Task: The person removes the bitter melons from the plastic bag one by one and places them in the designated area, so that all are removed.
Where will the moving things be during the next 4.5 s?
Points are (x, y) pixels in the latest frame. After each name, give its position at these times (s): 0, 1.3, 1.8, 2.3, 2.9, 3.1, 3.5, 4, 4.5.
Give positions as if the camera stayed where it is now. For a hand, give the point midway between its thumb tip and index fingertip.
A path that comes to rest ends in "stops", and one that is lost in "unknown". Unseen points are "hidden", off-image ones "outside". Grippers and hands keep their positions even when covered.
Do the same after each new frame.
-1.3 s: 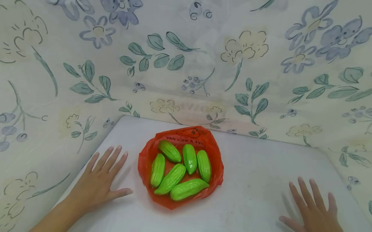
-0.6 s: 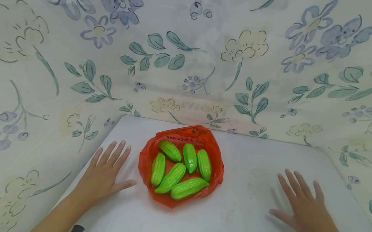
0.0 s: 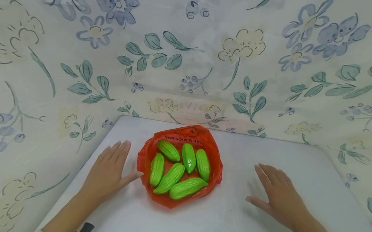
green bitter melon: (188, 189) (186, 188) (186, 188) (185, 188) (187, 186) (187, 186) (187, 183) (191, 178) (201, 170)
left hand: (128, 159) (139, 155) (138, 158) stops
right hand: (239, 181) (185, 179) (184, 185) (184, 185) (186, 183) (186, 182) (187, 181) (189, 177) (198, 171)

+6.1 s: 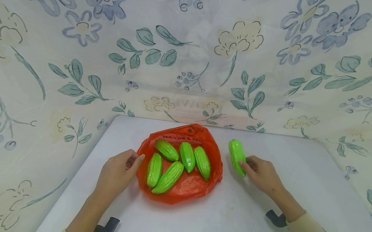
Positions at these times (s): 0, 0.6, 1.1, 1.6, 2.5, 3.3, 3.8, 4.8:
green bitter melon: (202, 162) (202, 162) (202, 162) (202, 162) (202, 162) (202, 162) (199, 160) (197, 156)
right hand: (230, 160) (233, 163) (232, 163) (233, 162) (229, 149) (194, 163) (193, 169) (194, 167)

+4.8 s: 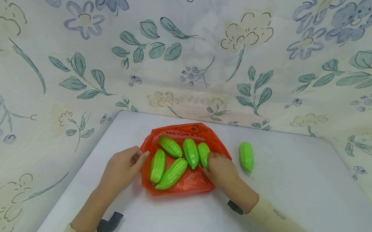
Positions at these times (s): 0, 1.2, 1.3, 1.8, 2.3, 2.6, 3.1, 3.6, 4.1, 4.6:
green bitter melon: (204, 155) (204, 152) (205, 152) (205, 151) (207, 151) (208, 151) (211, 151) (215, 151) (221, 154) (228, 156)
right hand: (197, 164) (200, 161) (200, 160) (200, 159) (202, 157) (203, 157) (205, 157) (209, 158) (216, 161) (223, 162)

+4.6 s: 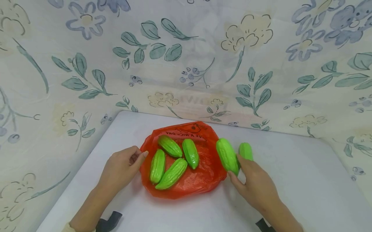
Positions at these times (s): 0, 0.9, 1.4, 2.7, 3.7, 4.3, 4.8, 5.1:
green bitter melon: (228, 157) (250, 154) (258, 152) (260, 158) stops
right hand: (222, 162) (243, 160) (250, 158) (251, 165) (250, 165) (250, 163) (237, 157) (225, 158)

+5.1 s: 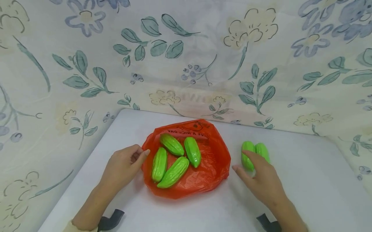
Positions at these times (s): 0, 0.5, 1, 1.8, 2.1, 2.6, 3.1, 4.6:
right hand: (227, 157) (202, 160) (192, 157) (185, 161) (185, 160) (188, 158) stops

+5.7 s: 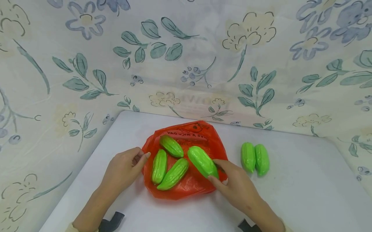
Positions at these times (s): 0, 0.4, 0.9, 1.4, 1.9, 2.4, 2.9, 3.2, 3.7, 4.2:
green bitter melon: (203, 162) (208, 165) (213, 170) (220, 172) (231, 172) (249, 168) (269, 159) (274, 159) (279, 161) (277, 163)
right hand: (200, 169) (204, 172) (210, 176) (215, 178) (226, 177) (244, 174) (263, 166) (269, 164) (274, 165) (274, 166)

